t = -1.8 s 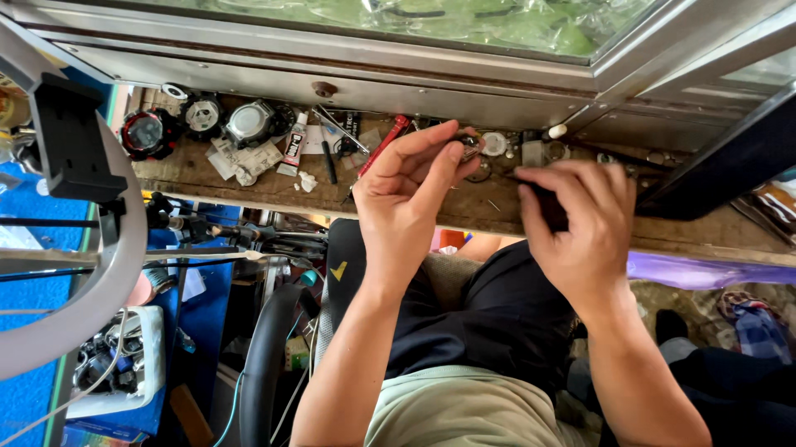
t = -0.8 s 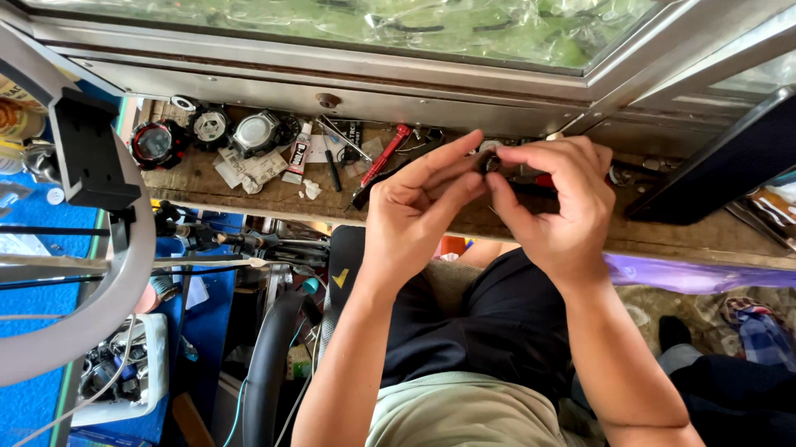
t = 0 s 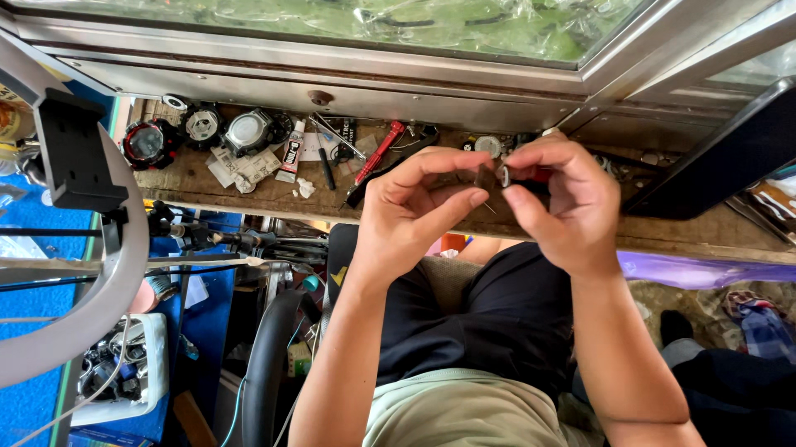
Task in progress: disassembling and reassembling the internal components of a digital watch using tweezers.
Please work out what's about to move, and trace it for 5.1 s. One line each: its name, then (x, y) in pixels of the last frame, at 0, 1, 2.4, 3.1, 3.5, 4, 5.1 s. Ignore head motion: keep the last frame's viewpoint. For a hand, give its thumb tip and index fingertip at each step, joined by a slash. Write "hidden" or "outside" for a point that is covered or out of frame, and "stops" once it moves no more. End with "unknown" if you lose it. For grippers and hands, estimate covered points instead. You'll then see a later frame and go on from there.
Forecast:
small black watch circuit module: (484, 179) (498, 193) (505, 193) (505, 186) (504, 189) (507, 191) (506, 177)
round button cell in black ring: (505, 176) (539, 189) (539, 183) (520, 187) (516, 189) (511, 192) hidden
left hand: (479, 199)/(479, 161) (496, 219)/(491, 178) (500, 216)/(497, 176) (499, 211)/(498, 167) (497, 214)/(500, 171) (499, 212)/(502, 170) (494, 187)/(501, 165)
right hand: (508, 183)/(517, 164) (546, 193)/(541, 177) (541, 190)/(549, 170) (520, 192)/(535, 175) (519, 196)/(532, 176) (514, 199)/(525, 179) (503, 186)/(532, 172)

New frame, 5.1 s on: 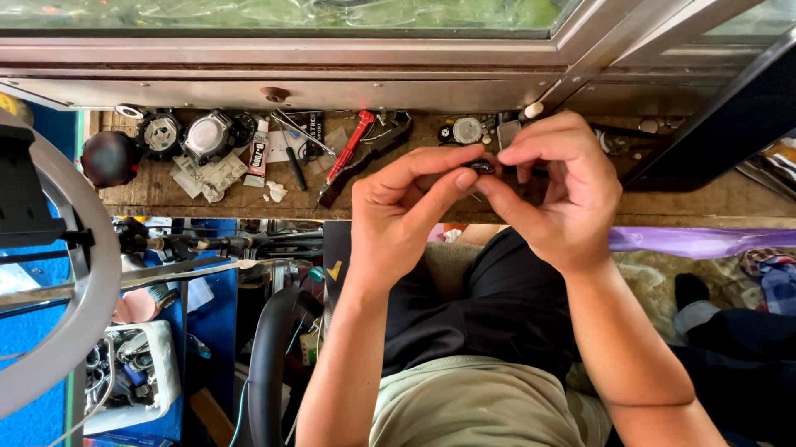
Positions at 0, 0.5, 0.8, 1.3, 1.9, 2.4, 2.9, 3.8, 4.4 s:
left hand: (468, 179)/(474, 154) (469, 181)/(475, 159) (466, 180)/(476, 158) (469, 180)/(475, 154) (468, 174)/(473, 148) (469, 174)/(471, 146) (464, 174)/(471, 144) (468, 190)/(470, 158) (469, 202)/(472, 147)
right hand: (479, 176)/(509, 159) (482, 173)/(509, 167) (483, 173)/(512, 168) (484, 171)/(512, 167) (492, 168)/(523, 155) (493, 161)/(512, 149) (486, 163)/(500, 147) (480, 173)/(508, 155) (487, 181)/(508, 161)

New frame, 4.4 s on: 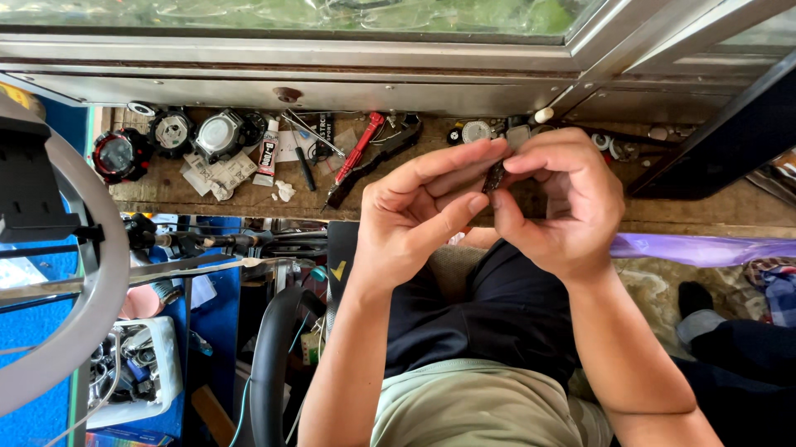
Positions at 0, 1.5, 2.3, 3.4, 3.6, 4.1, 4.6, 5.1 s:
small black watch circuit module: (494, 176) (526, 199) (533, 202) (531, 196) (531, 196) (530, 193) (525, 194) (524, 195)
round button cell in black ring: hidden (538, 203) (547, 208) (542, 191) (542, 189) (540, 185) hidden hidden
left hand: (480, 206)/(484, 151) (520, 234)/(503, 147) (524, 239)/(505, 147) (525, 223)/(517, 153) (527, 221)/(519, 151) (529, 217)/(523, 160) (526, 215)/(528, 172) (520, 210)/(532, 179)
right hand: (497, 185)/(519, 166) (536, 214)/(552, 185) (542, 223)/(563, 191) (532, 212)/(560, 187) (534, 208)/(563, 186) (528, 207)/(558, 187) (520, 202)/(548, 183) (517, 202)/(547, 183)

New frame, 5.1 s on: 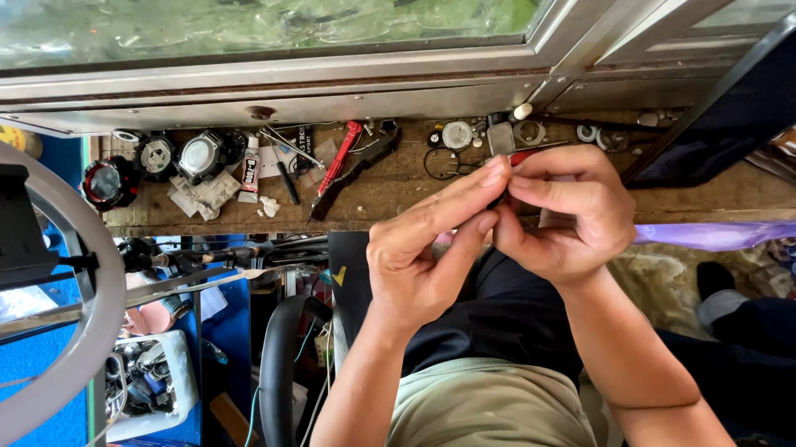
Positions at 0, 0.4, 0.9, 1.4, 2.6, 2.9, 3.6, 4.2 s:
small black watch circuit module: (498, 200) (501, 198) (498, 195) (484, 176) (474, 216) (481, 245) (478, 265) (475, 242)
left hand: (493, 216)/(500, 185) (492, 216)/(496, 174) (497, 217)/(476, 156) (473, 195)/(461, 147) (466, 238)/(461, 202) (476, 271)/(464, 214) (479, 288)/(477, 249) (461, 255)/(455, 242)
right hand: (494, 205)/(522, 185) (496, 209)/(522, 186) (495, 213)/(518, 188) (480, 186)/(504, 171) (484, 230)/(497, 199) (495, 261)/(507, 228) (494, 267)/(515, 252) (507, 242)/(518, 225)

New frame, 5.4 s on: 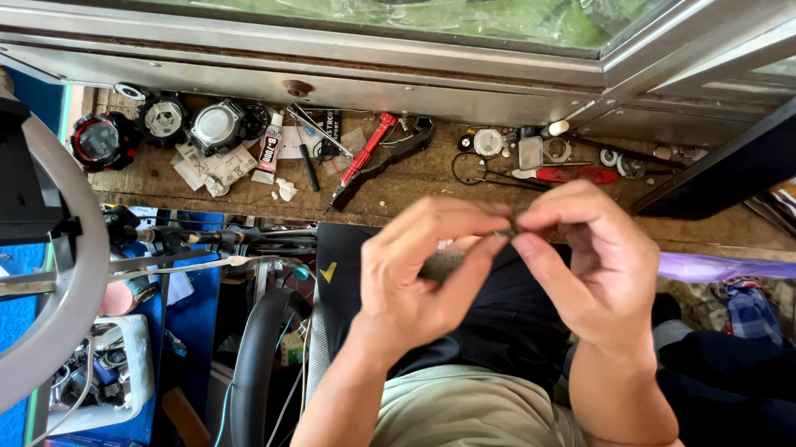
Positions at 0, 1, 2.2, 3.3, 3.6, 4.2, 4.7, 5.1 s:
small black watch circuit module: (510, 230) (415, 200) (413, 200) (411, 200) (412, 201) stops
black tweezers: (530, 183) (535, 191) (494, 211) (480, 213) (482, 214) (493, 208) (487, 216) (485, 216)
tiny metal contact clip: (489, 207) (489, 207) (440, 192) (436, 192) (437, 193) (443, 194) (438, 196) (437, 198)
left hand: (498, 235)/(500, 225) (423, 217)/(410, 182) (415, 217)/(407, 183) (414, 218)/(406, 184) (415, 220)/(405, 184) (423, 223)/(414, 183) stops
right hand: (522, 233)/(534, 223) (521, 183)/(527, 176) (489, 198)/(472, 190) (484, 197)/(466, 193) (484, 197)/(466, 196) (485, 198)/(471, 191) (487, 201)/(468, 197) (483, 205)/(465, 200)

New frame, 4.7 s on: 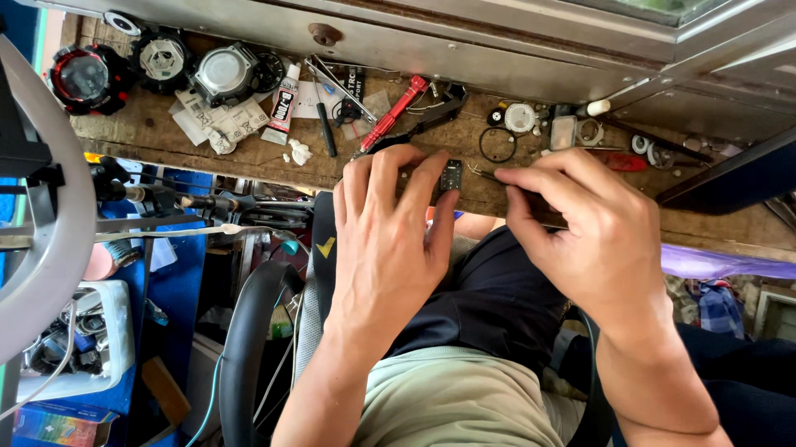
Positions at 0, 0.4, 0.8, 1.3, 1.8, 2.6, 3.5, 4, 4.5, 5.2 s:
black tweezers: (532, 194) (532, 193) (546, 195) (548, 197) (550, 197) (545, 185) (547, 178) (540, 188) (537, 192) (534, 192)
left hand: (451, 197)/(444, 158) (451, 196)/(443, 154) (469, 189)/(455, 151) (482, 177)/(486, 160) (478, 173)/(486, 164) (472, 168)/(482, 156) (459, 170)/(464, 148) (470, 193)/(450, 168) (465, 194)/(453, 163) (464, 191)/(456, 171)
right hand: (521, 180)/(501, 173) (516, 183)/(498, 177) (520, 183)/(509, 177) (520, 189)/(510, 181) (522, 190)/(511, 182) (519, 174)/(515, 178) (524, 168)/(505, 167) (508, 190)/(496, 178) stops

